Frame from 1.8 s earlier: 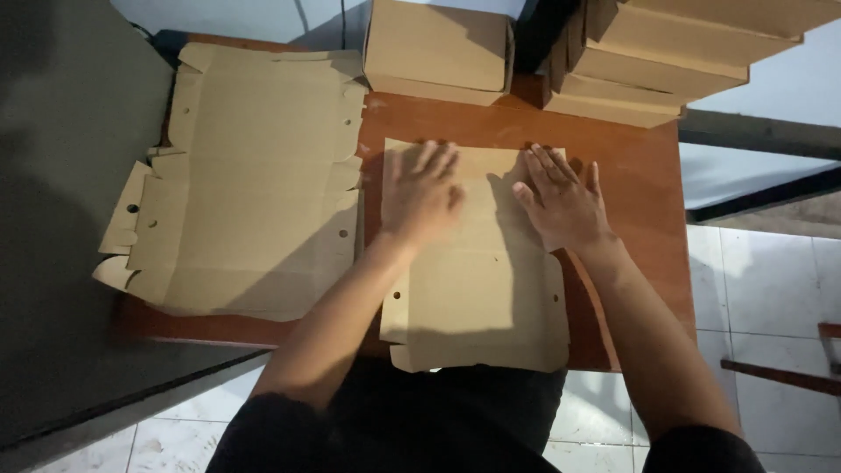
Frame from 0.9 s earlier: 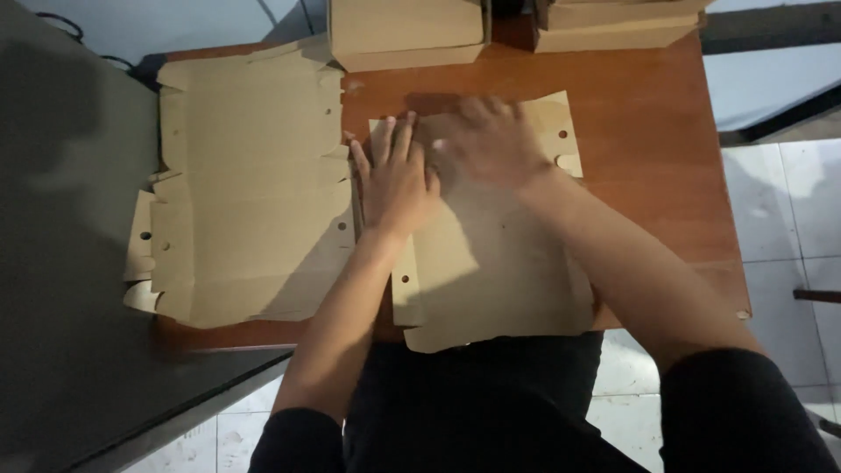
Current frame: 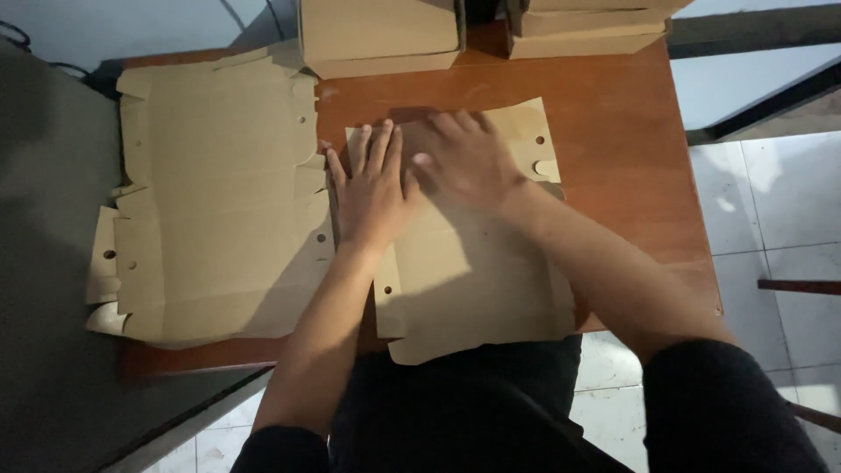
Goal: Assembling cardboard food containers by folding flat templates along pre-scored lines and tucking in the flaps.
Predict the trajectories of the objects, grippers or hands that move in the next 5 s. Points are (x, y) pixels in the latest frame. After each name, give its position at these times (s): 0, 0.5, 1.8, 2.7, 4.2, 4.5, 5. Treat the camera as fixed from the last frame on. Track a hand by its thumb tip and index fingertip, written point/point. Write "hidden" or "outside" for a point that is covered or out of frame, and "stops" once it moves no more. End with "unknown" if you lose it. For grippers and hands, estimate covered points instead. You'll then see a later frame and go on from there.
left hand: (407, 176)/(397, 132) (428, 170)/(404, 128) (511, 164)/(491, 135) (403, 178)/(375, 138) (493, 268)/(468, 229) (488, 260)/(468, 251) (455, 271)/(430, 283)
right hand: (416, 161)/(416, 129) (495, 137)/(499, 108) (503, 149)/(500, 108) (480, 148)/(488, 106) (492, 299)/(503, 243) (491, 282)/(497, 225) (550, 279)/(551, 225)

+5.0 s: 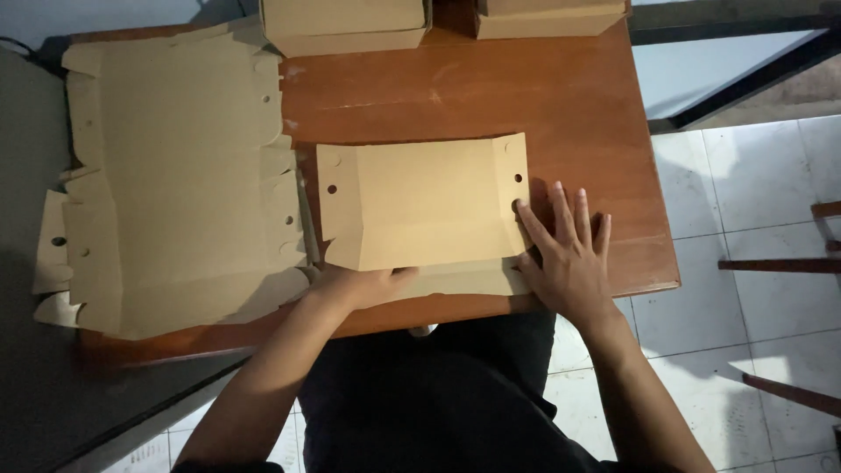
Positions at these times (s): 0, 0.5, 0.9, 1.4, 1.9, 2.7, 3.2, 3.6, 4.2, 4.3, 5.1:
brown cardboard box template: (424, 215) (428, 222) (432, 225) (436, 207) stops
left hand: (423, 251)/(399, 264) (335, 256)/(342, 254) (406, 226)/(404, 178) (407, 218)/(393, 163) (409, 201)/(397, 152) (470, 191)/(459, 151) (394, 192)/(382, 150) (385, 196)/(379, 151) (419, 191)/(403, 135) (467, 192)/(479, 135) (379, 194)/(377, 156)
right hand: (518, 259)/(518, 206) (517, 256)/(520, 207) (540, 257)/(558, 195) (402, 191)/(402, 153) (412, 173)/(409, 135) (468, 172)/(472, 129) (464, 172)/(470, 128) (388, 187)/(379, 143) (473, 170)/(476, 130) (470, 171)/(478, 134) (432, 168)/(422, 130)

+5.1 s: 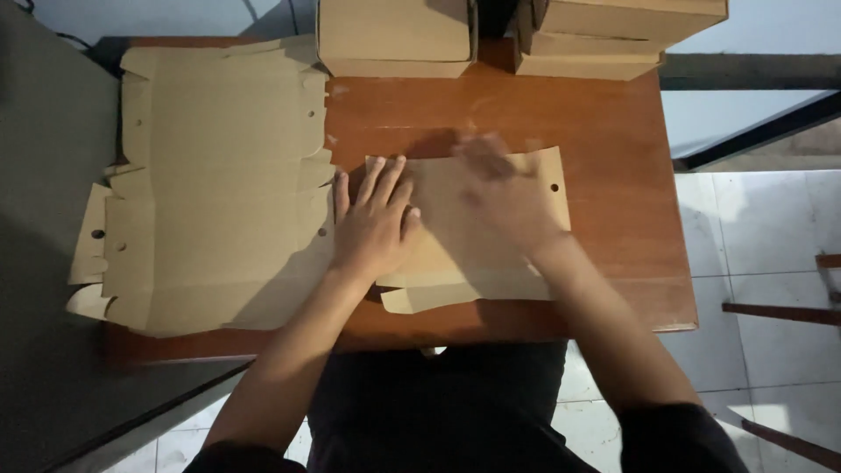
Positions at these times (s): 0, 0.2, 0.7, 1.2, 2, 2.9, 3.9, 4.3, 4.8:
brown cardboard box template: (469, 229) (468, 226) (469, 230) (474, 236) (489, 254) (496, 211) (474, 215) (493, 205) (466, 213)
left hand: (413, 212)/(413, 176) (412, 216)/(410, 178) (414, 212)/(412, 174) (483, 315)/(478, 233) (478, 298)/(502, 241) (443, 201)/(427, 140) (405, 262)/(399, 210) (466, 270)/(457, 215) (394, 242)/(403, 218)
right hand: (465, 192)/(459, 154) (409, 200)/(407, 164) (538, 184)/(534, 152) (625, 166)/(602, 156) (647, 169)/(619, 167) (646, 171)/(625, 167) (599, 228)/(605, 223) (607, 175)/(586, 169) (497, 235)/(498, 193)

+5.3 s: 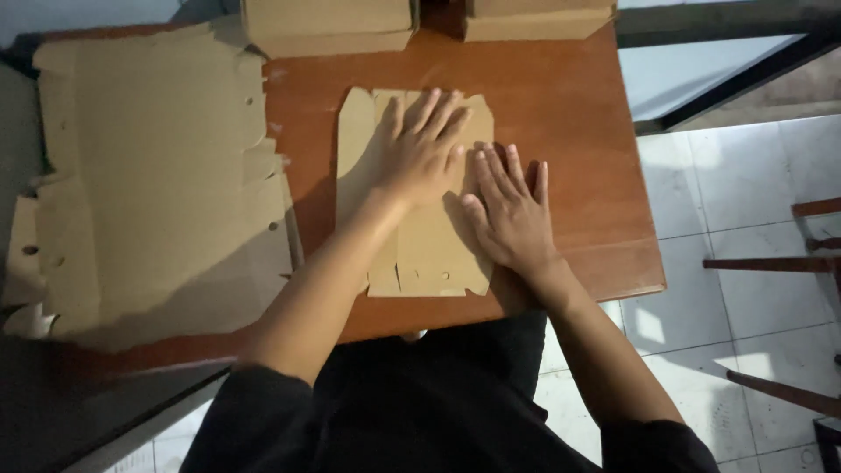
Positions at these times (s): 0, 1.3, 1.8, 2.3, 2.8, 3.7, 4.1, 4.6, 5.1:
brown cardboard box template: (418, 192) (404, 189) (404, 190) (410, 186) (401, 188) (405, 190) (422, 189) (413, 194) (414, 194)
left hand: (464, 144)/(471, 109) (376, 177)/(368, 123) (373, 178)/(362, 123) (456, 154)/(449, 114) (345, 171)/(340, 132) (346, 175)/(340, 136) (467, 168)/(474, 125) (363, 173)/(358, 134) (358, 173)/(357, 134)
right hand: (468, 200)/(478, 154) (409, 159)/(410, 119) (396, 135)/(413, 119) (453, 133)/(455, 101) (448, 140)/(454, 102) (449, 138)/(454, 106) (468, 151)/(475, 109) (466, 156)/(473, 112) (439, 151)/(438, 123)

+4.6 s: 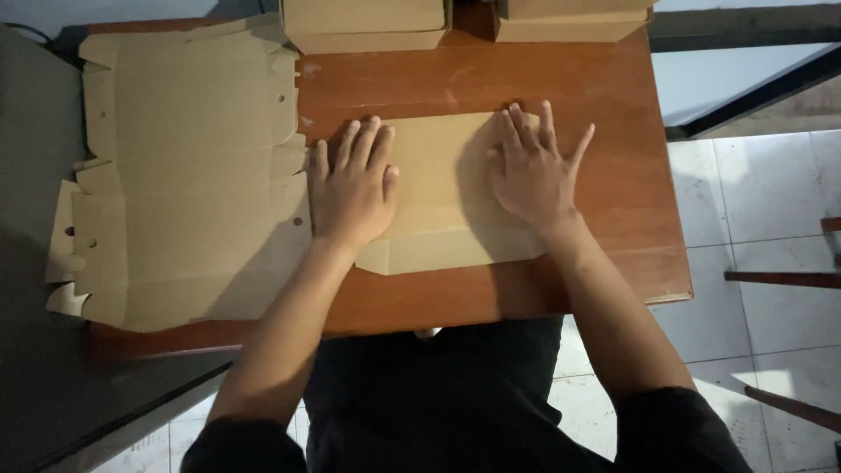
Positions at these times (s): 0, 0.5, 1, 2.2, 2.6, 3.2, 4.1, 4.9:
brown cardboard box template: (440, 192) (443, 192) (458, 247) (465, 221) (445, 258) (450, 260) (454, 258) (458, 258)
left hand: (393, 170)/(390, 131) (389, 170)/(389, 131) (427, 273)/(412, 209) (424, 167)/(408, 126) (411, 202)/(402, 156) (430, 185)/(415, 143) (393, 187)/(383, 146) (494, 192)/(489, 142)
right hand: (495, 157)/(504, 113) (469, 151)/(469, 123) (468, 289)/(466, 204) (441, 153)/(444, 108) (416, 175)/(428, 145) (485, 168)/(491, 130) (471, 168)/(462, 117) (507, 170)/(509, 128)

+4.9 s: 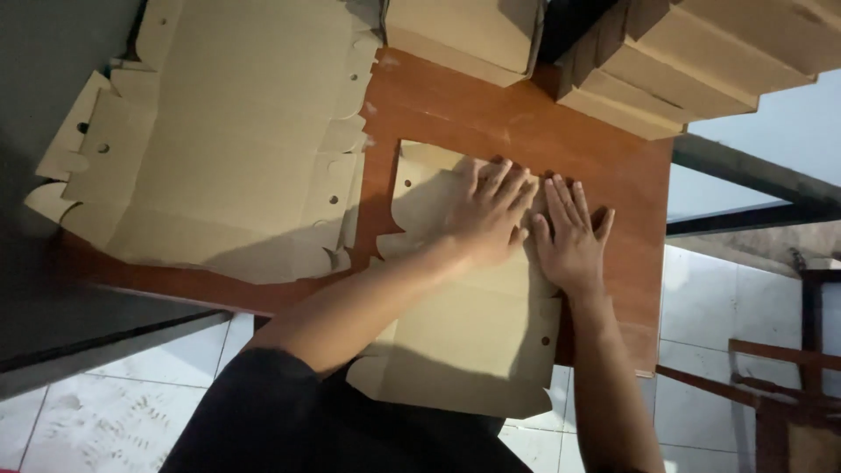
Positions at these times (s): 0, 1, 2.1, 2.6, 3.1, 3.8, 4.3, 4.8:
brown cardboard box template: (463, 282) (463, 286) (480, 211) (486, 208) (487, 206) (487, 203) (489, 197) (495, 194)
left hand: (521, 233)/(530, 187) (444, 207)/(443, 157) unknown
right hand: (538, 216)/(549, 181) (515, 204)/(518, 173) (570, 154)/(582, 142) (590, 279)/(590, 280) (560, 308)/(571, 304) (542, 343)/(564, 320) (550, 298)/(563, 282) (556, 301)/(576, 279)

